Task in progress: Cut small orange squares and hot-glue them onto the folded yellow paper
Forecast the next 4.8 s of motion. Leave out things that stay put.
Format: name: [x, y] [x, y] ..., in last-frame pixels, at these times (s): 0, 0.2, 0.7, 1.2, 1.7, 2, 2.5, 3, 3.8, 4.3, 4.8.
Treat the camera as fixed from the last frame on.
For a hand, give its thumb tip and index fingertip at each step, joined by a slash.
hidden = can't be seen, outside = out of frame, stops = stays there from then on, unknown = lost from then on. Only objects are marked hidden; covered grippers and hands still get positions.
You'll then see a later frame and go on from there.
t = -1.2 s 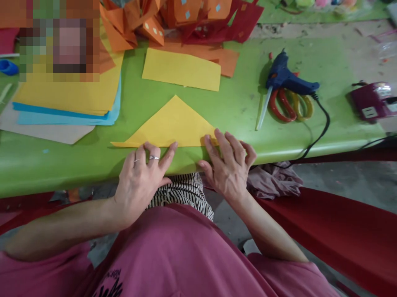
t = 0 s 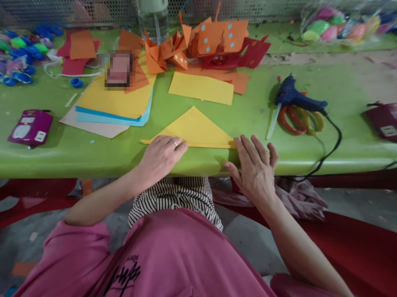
folded yellow paper triangle: [194, 130] [193, 128] [186, 144] [186, 139] [186, 127] [185, 130] [183, 130] [183, 128] [185, 132] stops
left hand: [177, 148]/[184, 146] [176, 144]/[183, 143] [173, 163]/[178, 161] [173, 151]/[168, 155] [167, 138]/[163, 141] [165, 141]/[159, 144] [138, 146]/[134, 148] [202, 168]/[195, 140] [201, 174]/[200, 145] [200, 172]/[199, 146] [204, 174]/[200, 144]
right hand: [223, 162]/[236, 136] [216, 156]/[216, 140] [205, 164]/[201, 161] [204, 151]/[206, 153] [205, 137]/[207, 140] [203, 140]/[209, 143] [202, 140]/[211, 140] [202, 139]/[210, 138] [220, 138]/[228, 139] [198, 167]/[197, 146] [220, 158]/[221, 136]

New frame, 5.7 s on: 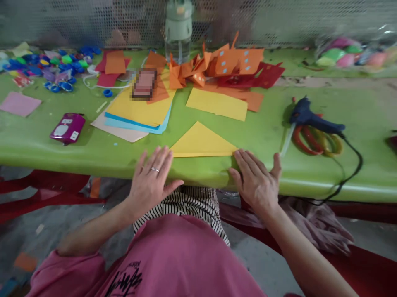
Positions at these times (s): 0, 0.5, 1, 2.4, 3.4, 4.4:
folded yellow paper triangle: [200, 142] [201, 138] [201, 145] [206, 142] [198, 154] [204, 103]
left hand: [184, 181]/[176, 151] [206, 182]/[204, 155] [171, 174]/[163, 144] [202, 189]/[209, 158] [182, 155]/[185, 154] [198, 117]/[199, 116]
right hand: [230, 168]/[231, 149] [217, 176]/[222, 154] [222, 176]/[228, 158] [235, 152]/[227, 137] [216, 163]/[207, 159] [209, 116]/[212, 126]

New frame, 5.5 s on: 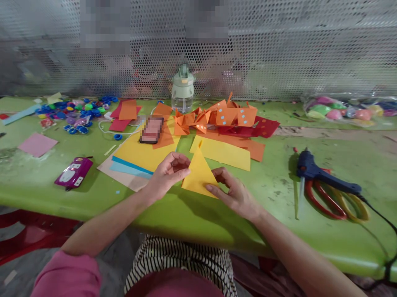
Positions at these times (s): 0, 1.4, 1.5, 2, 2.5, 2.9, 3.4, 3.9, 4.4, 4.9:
folded yellow paper triangle: [200, 176] [208, 196] [208, 196] [206, 198] [209, 198] [210, 197] [210, 205] [209, 201] [202, 185] [198, 191]
left hand: [190, 168]/[186, 160] [202, 182]/[202, 178] [201, 182]/[202, 179] [204, 184]/[202, 179] [203, 183]/[203, 178] [204, 186]/[204, 181] [204, 187]/[203, 188] [203, 186]/[201, 181] [190, 165]/[186, 154] [187, 165]/[182, 143]
right hand: [207, 183]/[211, 180] [202, 180]/[201, 175] [203, 181]/[202, 176] [205, 177]/[206, 181] [206, 175]/[208, 170] [210, 175]/[210, 176] [203, 178]/[209, 182] [204, 177]/[209, 180] [209, 206]/[207, 205] [184, 241]/[182, 236]

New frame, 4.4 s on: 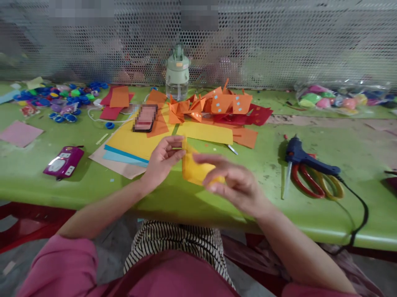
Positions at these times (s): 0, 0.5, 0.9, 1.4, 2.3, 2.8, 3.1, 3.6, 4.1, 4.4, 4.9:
folded yellow paper triangle: [197, 169] [194, 177] [199, 180] [195, 176] [198, 183] [197, 183] [201, 190] [202, 194] [211, 191] stops
left hand: [185, 151]/[182, 141] [182, 152]/[177, 130] [180, 192]/[190, 182] [179, 223]/[191, 186] [181, 206]/[186, 199] [185, 164]/[185, 161] [198, 170]/[194, 169] [200, 175]/[196, 173] [203, 190]/[191, 191] [202, 188]/[196, 187] [198, 179]/[193, 183]
right hand: [204, 187]/[201, 187] [179, 222]/[178, 218] [186, 225]/[184, 222] [181, 156]/[188, 162] [183, 163]/[187, 163] [184, 156]/[190, 160] [192, 161]/[199, 147] [195, 166]/[200, 167] [214, 159]/[217, 164] [212, 162]/[215, 164] [215, 162]/[211, 164]

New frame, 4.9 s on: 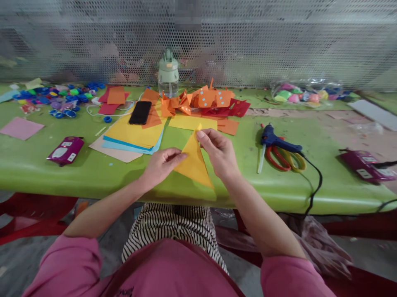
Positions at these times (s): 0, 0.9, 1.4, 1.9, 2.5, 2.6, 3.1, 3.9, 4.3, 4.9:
folded yellow paper triangle: [195, 163] [167, 145] [159, 151] [160, 151] [160, 156] [160, 157] [163, 153] [166, 143] [172, 141] [188, 157]
left hand: [187, 153]/[183, 160] [152, 143]/[151, 147] [143, 147]/[143, 154] [143, 147]/[143, 153] [144, 151]/[144, 152] [144, 153]/[143, 152] [144, 151]/[146, 145] [195, 160]/[189, 158] [182, 153]/[175, 153] [182, 163]/[176, 165]
right hand: [197, 132]/[196, 140] [175, 160]/[178, 157] [189, 161]/[191, 160] [192, 165]/[196, 158] [197, 167]/[199, 160] [197, 167]/[199, 163] [202, 163]/[201, 164] [203, 163]/[201, 166] [205, 164]/[202, 168] [224, 165]/[224, 169]

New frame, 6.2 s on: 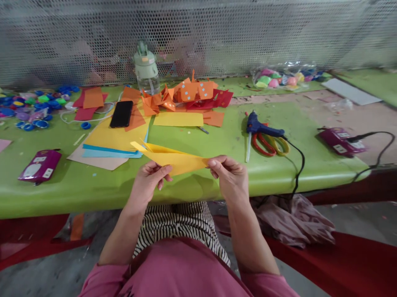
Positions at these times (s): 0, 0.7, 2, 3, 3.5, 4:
folded yellow paper triangle: [176, 162] [175, 157] [175, 169] [173, 169] [182, 145] [177, 141]
left hand: [173, 166]/[168, 168] [184, 171]/[173, 162] unknown
right hand: [207, 159]/[208, 165] [205, 157]/[206, 166] [204, 160]/[196, 162] [195, 164]/[198, 175] [205, 154]/[203, 158] [276, 141]/[273, 135]

